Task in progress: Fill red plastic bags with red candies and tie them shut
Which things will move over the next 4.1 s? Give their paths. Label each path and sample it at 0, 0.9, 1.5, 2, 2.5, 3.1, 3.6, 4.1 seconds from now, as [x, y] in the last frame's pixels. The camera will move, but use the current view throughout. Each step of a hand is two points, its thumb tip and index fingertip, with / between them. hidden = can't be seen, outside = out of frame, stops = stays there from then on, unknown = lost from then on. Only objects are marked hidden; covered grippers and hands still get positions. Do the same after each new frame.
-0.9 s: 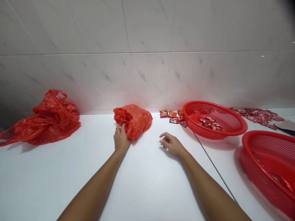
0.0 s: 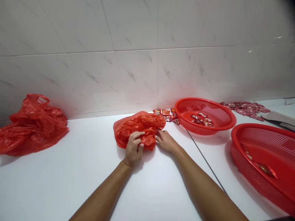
red bag stuffed with plastic bags: [137, 129] [130, 123] [133, 124] stops
red plastic bag: [152, 130] [156, 131] [161, 146] [164, 140] [165, 145] [156, 144] [156, 148] [147, 157]
left hand: [142, 143]/[142, 143] [132, 134]/[133, 126] [146, 146]/[146, 137] [145, 144]/[153, 143] [155, 158]/[156, 160] [149, 160]/[148, 144] [142, 164]/[144, 160] [133, 168]/[134, 165]
right hand: [156, 136]/[154, 133] [173, 129]/[176, 131] [183, 123]/[182, 126] [187, 125]/[185, 125] [174, 132]/[169, 130] [181, 127]/[180, 121] [157, 157]/[160, 149] [157, 157]/[162, 158]

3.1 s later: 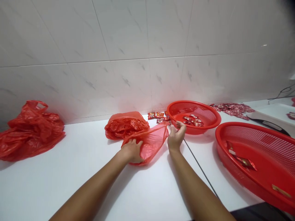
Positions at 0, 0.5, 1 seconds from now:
red plastic bag: [148, 145] [149, 149] [140, 157]
left hand: [142, 160]/[142, 146] [134, 164]/[137, 160] [127, 167]/[127, 165]
right hand: [171, 128]/[170, 122] [150, 157]/[153, 150] [149, 157]/[154, 158]

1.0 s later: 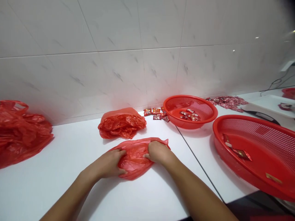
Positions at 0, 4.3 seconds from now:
red plastic bag: [136, 157] [146, 155]
handful of red wrapped candies: [240, 153] [224, 123]
left hand: [123, 169]/[123, 166] [139, 161]/[135, 156]
right hand: [147, 156]/[151, 156] [211, 133]/[211, 132]

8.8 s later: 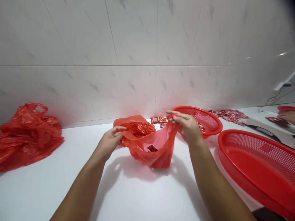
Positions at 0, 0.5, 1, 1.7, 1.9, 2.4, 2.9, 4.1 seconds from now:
red plastic bag: [152, 150] [156, 138] [165, 129] [159, 147] [162, 144] [161, 137] [160, 143] [161, 140]
left hand: [128, 134]/[126, 130] [124, 135]/[121, 128] [123, 133]/[118, 130] [147, 128]/[145, 121] [149, 131]/[149, 128] [152, 141]/[151, 118] [147, 122]/[152, 122] [150, 125]/[149, 124]
right hand: [173, 119]/[171, 121] [177, 110]/[176, 124] [185, 105]/[185, 108] [142, 131]/[151, 141] [149, 124]/[156, 137] [151, 131]/[149, 138] [154, 129]/[150, 129] [151, 135]/[155, 136]

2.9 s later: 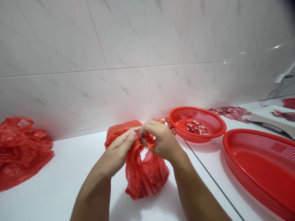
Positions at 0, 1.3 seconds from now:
red plastic bag: [146, 172] [147, 166]
right hand: [148, 139]/[142, 141] [143, 149]/[150, 148]

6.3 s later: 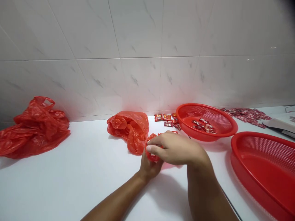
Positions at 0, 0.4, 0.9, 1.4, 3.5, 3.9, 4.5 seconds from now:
red plastic bag: [159, 149] [158, 160] [165, 140] [158, 134] [156, 143] [151, 147] [155, 161]
left hand: [163, 154]/[159, 145] [145, 140]/[147, 141] [139, 139]/[136, 135] [155, 152]/[161, 148] [158, 155]/[152, 141] [151, 156]/[150, 147] [145, 175]/[156, 171]
right hand: [152, 146]/[157, 159] [160, 152]/[158, 141] [184, 120]/[178, 114] [174, 132]/[161, 128] [167, 135]/[161, 132] [151, 146]/[148, 136] [172, 170]/[170, 142]

